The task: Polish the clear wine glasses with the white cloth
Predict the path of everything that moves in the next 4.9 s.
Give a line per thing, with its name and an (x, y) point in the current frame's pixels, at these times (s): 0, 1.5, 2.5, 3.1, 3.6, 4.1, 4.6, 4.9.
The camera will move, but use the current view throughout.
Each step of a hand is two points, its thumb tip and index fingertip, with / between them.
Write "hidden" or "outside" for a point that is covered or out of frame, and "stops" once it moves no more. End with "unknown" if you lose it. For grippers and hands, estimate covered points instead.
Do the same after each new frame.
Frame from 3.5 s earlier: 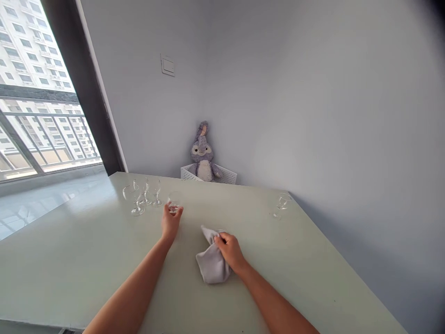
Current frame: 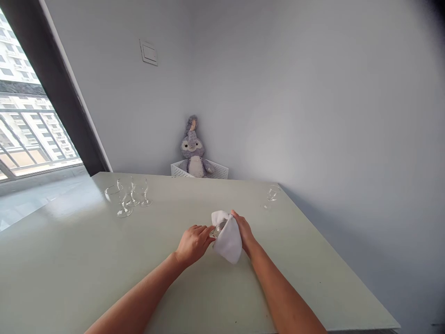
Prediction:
white cloth: (227, 238) (195, 250) (205, 239) (206, 245) (206, 244) (201, 245) (199, 250) (199, 251)
clear wine glass: (218, 229) (190, 213) (212, 240) (257, 197) stops
left hand: (211, 237)/(214, 230) (196, 215)/(194, 210) (214, 242)/(206, 224) (210, 235)/(213, 223) (210, 236)/(214, 227) (160, 208)/(149, 202) (153, 191)/(142, 192) (156, 194)/(150, 195)
right hand: (232, 211)/(226, 224) (206, 246)/(195, 238) (211, 235)/(206, 226) (253, 206)/(251, 210) (254, 205)/(254, 203) (227, 214)/(227, 218) (196, 246)/(199, 241) (201, 237)/(204, 244)

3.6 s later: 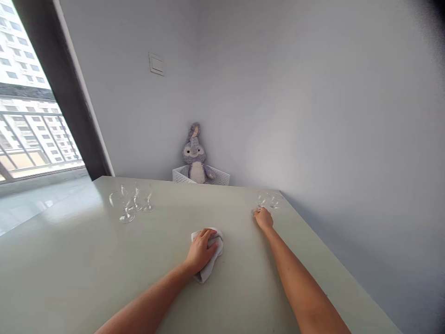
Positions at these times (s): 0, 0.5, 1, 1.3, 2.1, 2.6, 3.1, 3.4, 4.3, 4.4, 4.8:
white cloth: (210, 252) (206, 253) (203, 259) (203, 259) (203, 259) (202, 260) (203, 260) (203, 261) (223, 238) stops
clear wine glass: (145, 197) (145, 197) (145, 197) (149, 199) (178, 216) (178, 217) (179, 216) (178, 216) (191, 223) (195, 225) (199, 228)
left hand: (215, 244)/(218, 235) (164, 214)/(153, 208) (157, 196)/(146, 197) (160, 200)/(154, 201) (183, 222)/(181, 219) (183, 223)/(182, 218) (185, 222)/(183, 219) (184, 222)/(182, 219) (195, 229)/(188, 221) (198, 231)/(189, 220) (200, 233)/(193, 220)
right hand: (257, 212)/(257, 210) (232, 221)/(231, 226) (201, 254)/(203, 248) (205, 245)/(208, 252) (205, 244)/(208, 252) (205, 244)/(208, 251) (205, 245)/(209, 252) (204, 246)/(208, 252) (233, 223)/(234, 234) unknown

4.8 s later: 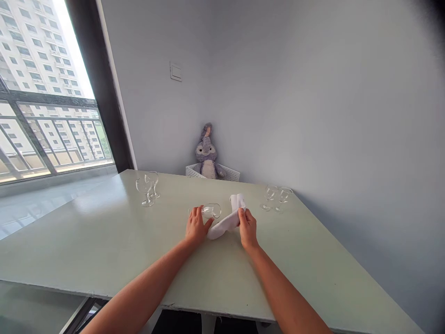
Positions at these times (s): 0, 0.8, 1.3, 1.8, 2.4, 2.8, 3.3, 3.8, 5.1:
white cloth: (229, 219) (216, 228) (219, 229) (223, 225) (229, 229) (225, 223) (224, 225) (234, 210) (221, 233)
clear wine glass: (210, 212) (214, 220) (217, 218) (221, 218) (224, 222) (221, 218) (222, 219) (218, 217) (217, 209)
left hand: (211, 218)/(205, 206) (212, 223)/(214, 210) (216, 224)/(218, 210) (216, 223)/(220, 214) (218, 228)/(217, 231) (218, 225)/(218, 222) (217, 226)/(215, 224) (212, 217)/(214, 226) (218, 217)/(219, 209)
right hand: (241, 210)/(240, 220) (216, 230)/(212, 227) (225, 218)/(221, 223) (228, 220)/(223, 223) (231, 232)/(226, 232) (228, 221)/(225, 222) (226, 223)/(222, 224) (242, 212)/(236, 213) (222, 219)/(217, 224)

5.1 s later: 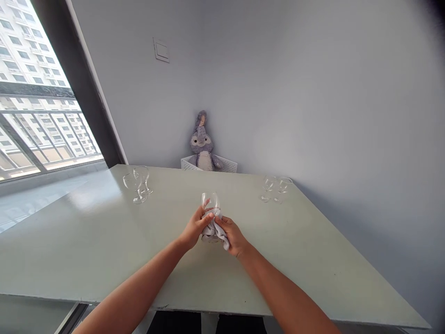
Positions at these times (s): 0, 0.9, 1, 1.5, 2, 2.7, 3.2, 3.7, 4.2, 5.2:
white cloth: (216, 230) (213, 222) (216, 221) (212, 253) (212, 253) (212, 253) (212, 253) (212, 253) (223, 232) (218, 230)
clear wine glass: (210, 206) (199, 206) (192, 202) (196, 208) (243, 195) (258, 187) stops
clear wine glass: (133, 186) (133, 186) (133, 186) (133, 186) (133, 186) (133, 186) (133, 186) (146, 188) (159, 191) (213, 214)
left hand: (213, 213)/(214, 203) (202, 204)/(205, 210) (200, 203)/(200, 202) (208, 213)/(195, 199) (220, 230)/(221, 211) (220, 231)/(222, 214) (207, 212)/(206, 203) unknown
right hand: (217, 215)/(211, 220) (212, 224)/(207, 219) (217, 216)/(209, 217) (217, 219)/(215, 215) (237, 205)/(234, 205) (254, 197)/(251, 198) (233, 206)/(234, 216) (216, 236)/(225, 237) (230, 210)/(229, 214) (217, 221)/(213, 218)

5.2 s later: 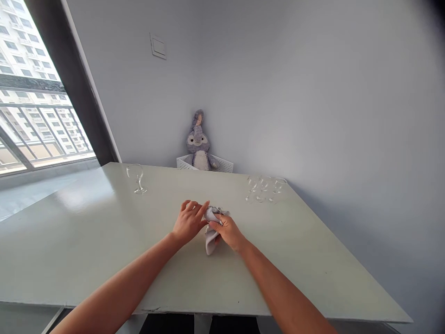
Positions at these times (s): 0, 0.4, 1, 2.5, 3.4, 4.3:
white cloth: (212, 230) (213, 235) (224, 239) (214, 228) (217, 231) (233, 201)
clear wine glass: (208, 213) (209, 222) (211, 227) (208, 216) (210, 217) (209, 211)
left hand: (207, 218)/(210, 204) (208, 218)/(205, 225) (214, 226)/(213, 238) (208, 221)/(207, 216) (210, 223)/(206, 225) (205, 213)/(202, 224)
right hand: (212, 220)/(207, 217) (214, 230)/(212, 228) (222, 230)/(219, 227) (215, 224)/(213, 219) (218, 226)/(217, 223) (233, 207)/(228, 200)

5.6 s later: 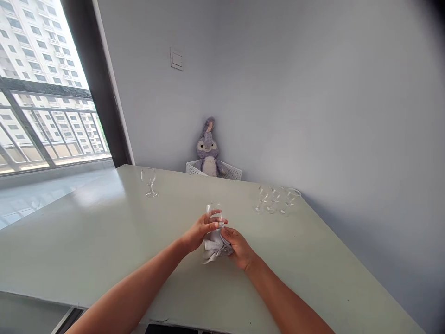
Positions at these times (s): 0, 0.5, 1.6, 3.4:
white cloth: (216, 246) (221, 216) (231, 251) (224, 250)
clear wine glass: (215, 218) (201, 209) (252, 215) (271, 211)
left hand: (219, 223)/(222, 212) (208, 210)/(207, 206) (228, 241)/(226, 215) (158, 189)/(139, 187)
right hand: (222, 227)/(216, 234) (226, 229)/(221, 218) (241, 218)/(237, 215) (227, 229)/(227, 225)

